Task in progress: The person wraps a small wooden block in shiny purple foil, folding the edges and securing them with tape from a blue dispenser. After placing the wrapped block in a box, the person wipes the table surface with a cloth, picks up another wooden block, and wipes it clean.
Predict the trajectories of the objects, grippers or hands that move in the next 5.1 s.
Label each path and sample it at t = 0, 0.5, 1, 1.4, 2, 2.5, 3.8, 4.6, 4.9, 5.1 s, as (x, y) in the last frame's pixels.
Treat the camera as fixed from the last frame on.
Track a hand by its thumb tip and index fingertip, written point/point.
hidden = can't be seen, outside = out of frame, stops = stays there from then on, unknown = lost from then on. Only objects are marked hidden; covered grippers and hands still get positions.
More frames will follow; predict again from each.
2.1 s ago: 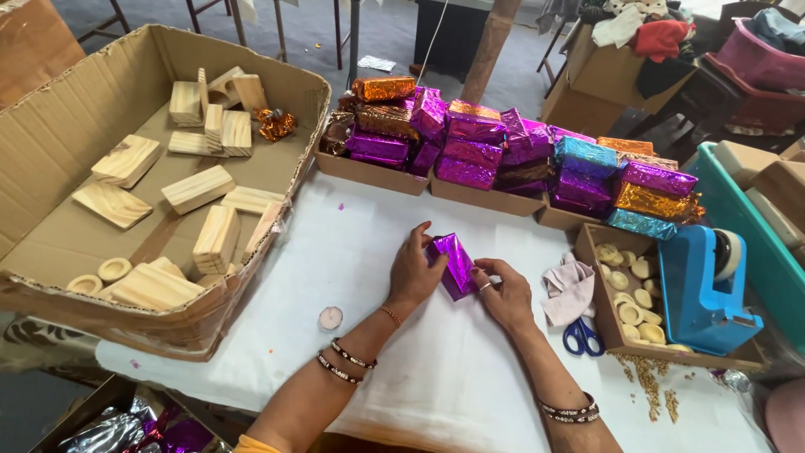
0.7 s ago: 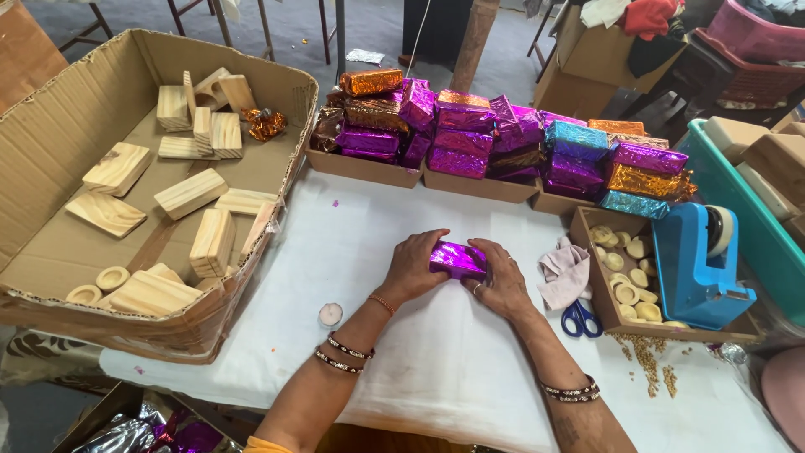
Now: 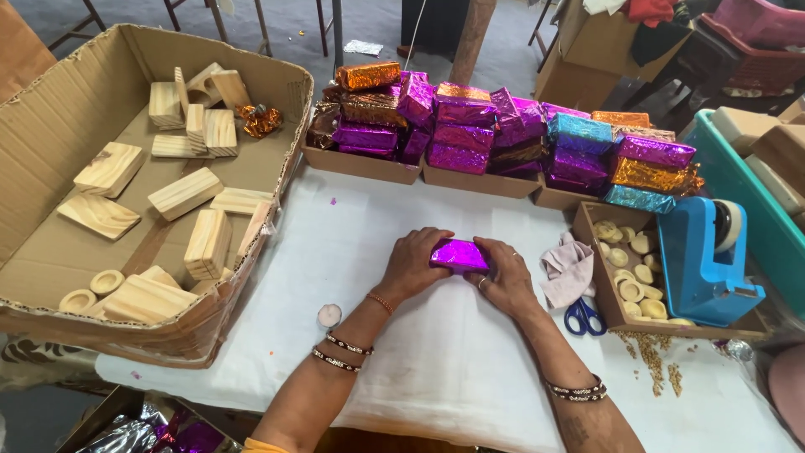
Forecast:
purple foil-wrapped block: (459, 255) (460, 254) (459, 251) (460, 250) (464, 248) (474, 254) (454, 247) (451, 254) (447, 251) (444, 244)
left hand: (453, 275)/(451, 238) (455, 268)/(444, 234) (448, 267)/(443, 233) (448, 265)/(445, 236) (445, 243)/(445, 221) (472, 274)/(472, 234) (465, 257)/(452, 235) (460, 255)/(442, 215) (455, 248)/(435, 210) (446, 242)/(423, 206)
right hand: (467, 278)/(476, 240) (472, 273)/(483, 241) (474, 272)/(483, 239) (478, 266)/(484, 237) (460, 279)/(479, 233) (464, 280)/(473, 243) (467, 268)/(467, 250) (477, 255)/(486, 231) (454, 274)/(470, 231) (457, 273)/(471, 231)

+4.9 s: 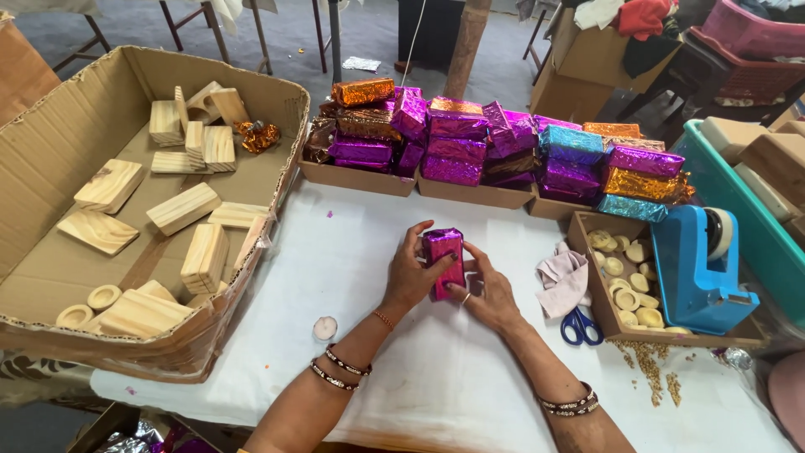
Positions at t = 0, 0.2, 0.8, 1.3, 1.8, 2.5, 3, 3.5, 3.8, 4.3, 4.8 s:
purple foil-wrapped block: (444, 262) (441, 255) (442, 257) (421, 236) (542, 138) (553, 123) (560, 129) (555, 139) (568, 138) (580, 113) (555, 128)
left hand: (452, 258)/(431, 222) (442, 253)/(419, 218) (432, 259)/(422, 230) (407, 231)/(397, 228) (536, 132)/(515, 122) (547, 143)/(537, 96) (564, 121)/(530, 102) (581, 139)/(557, 92) (579, 167)/(596, 121) (586, 115)/(585, 79) (553, 135)/(560, 98)
right hand: (452, 285)/(466, 242) (455, 283)/(467, 242) (476, 253)/(482, 234) (466, 250)/(463, 247) (465, 261)/(462, 255) (469, 266)/(467, 260) (466, 264)/(463, 257) (468, 261)/(467, 260) (467, 258)/(466, 259) (473, 262)/(472, 259) (477, 264)/(473, 256)

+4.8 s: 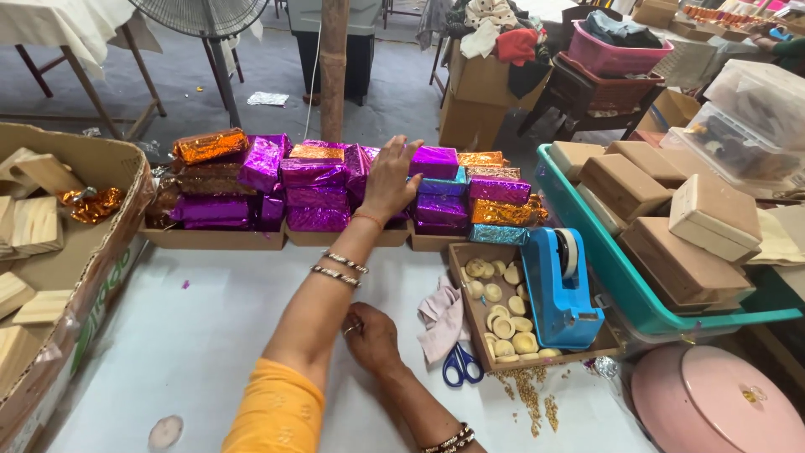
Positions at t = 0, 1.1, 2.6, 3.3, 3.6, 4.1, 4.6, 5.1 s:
pale pink cloth: (440, 318) (436, 320) (391, 309) (388, 304) (388, 304) (384, 307) (367, 319) (183, 365)
large shallow cardboard box: (50, 271) (50, 271) (50, 271) (50, 271) (50, 271) (1, 294) outside outside
left hand: (420, 179)/(420, 142) (294, 384)/(295, 350) outside outside outside outside outside outside
right hand: (350, 324)/(345, 315) (418, 315)/(430, 300) (373, 328)/(384, 307) (371, 327)/(384, 305) (371, 327)/(383, 306) (367, 330)/(378, 309) (337, 336)/(343, 318) (119, 410)/(122, 376)

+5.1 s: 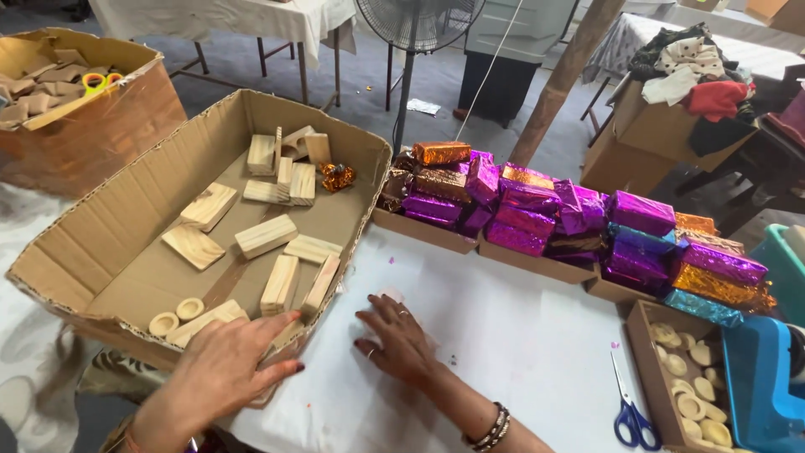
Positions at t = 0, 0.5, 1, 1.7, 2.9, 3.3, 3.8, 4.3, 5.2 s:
pale pink cloth: (405, 322) (398, 308) (397, 304) (391, 298) (385, 314) (381, 312) (388, 307) (389, 310) (381, 319)
large shallow cardboard box: (214, 239) (224, 236) (229, 276) stops
wooden block with two round holes: (297, 142) (297, 142) hidden hidden (275, 240) (257, 296) stops
flat tan wooden block: (318, 148) (318, 148) (318, 148) (316, 147) (305, 236) (294, 265) stops
left hand: (294, 350)/(288, 302) (332, 104)/(321, 80) (303, 146)/(282, 130) (305, 161)/(280, 139) (263, 267)/(241, 252) (255, 190)/(244, 172) (268, 183)/(234, 154) (271, 192)/(253, 194) (260, 260)/(275, 235)
right hand: (361, 342)/(362, 316) (359, 339)/(363, 314) (370, 333)/(364, 317) (375, 314)/(369, 304) (351, 340)/(354, 317) (356, 338)/(358, 315) (356, 342)/(359, 320) (368, 332)/(362, 324) (359, 339)/(362, 321)

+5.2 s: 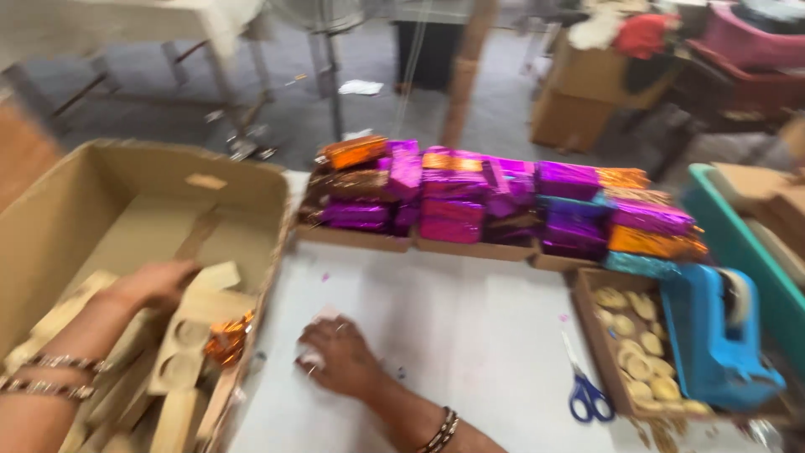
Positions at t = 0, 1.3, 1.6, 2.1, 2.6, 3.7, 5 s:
pale pink cloth: (322, 336) (334, 331) (334, 332) (332, 334) (331, 317) (523, 278) (495, 301)
rectangular wooden block: hidden (121, 289) (96, 295) (61, 213) outside (474, 305) (468, 315)
left hand: (185, 298)/(198, 266) (115, 312)/(104, 287) (96, 320)/(80, 290) (86, 267)/(52, 207) outside (462, 330)/(446, 294) (461, 330)/(444, 293)
right hand: (302, 363)/(302, 343) (322, 351)/(318, 333) (325, 352)/(319, 334) (325, 351)/(318, 335) (313, 353)/(307, 328) (511, 292)/(517, 282) (502, 300)/(504, 293)

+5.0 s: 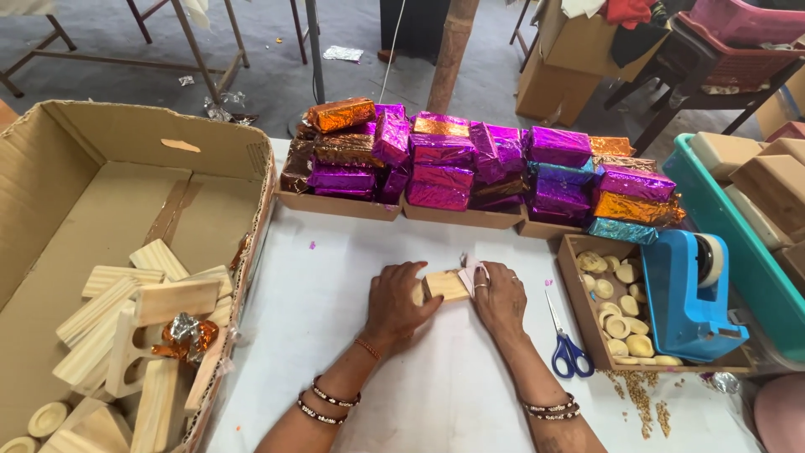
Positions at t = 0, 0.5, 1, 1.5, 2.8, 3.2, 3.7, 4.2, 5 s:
pale pink cloth: (473, 273) (453, 295) (433, 312) (418, 313) (435, 292) (483, 272) (443, 286) (442, 291) (448, 292)
rectangular wooden block: (445, 286) (421, 288) (409, 284) (394, 276) (456, 284) (455, 289) (450, 294) (452, 290) (454, 284)
left hand: (438, 301)/(422, 265) (411, 264)/(398, 246) (421, 279)/(407, 250) (406, 270)/(386, 249) (446, 309)/(437, 290) (446, 315)/(442, 283) (444, 310)/(439, 287) (444, 309)/(437, 290) (445, 305)/(428, 254)
right hand: (480, 271)/(482, 266) (454, 285)/(459, 287) (422, 309)/(428, 300) (408, 329)/(415, 292) (436, 300)/(440, 273) (485, 268)/(479, 270) (446, 281)/(448, 271) (438, 296)/(446, 273) (438, 297)/(440, 273)

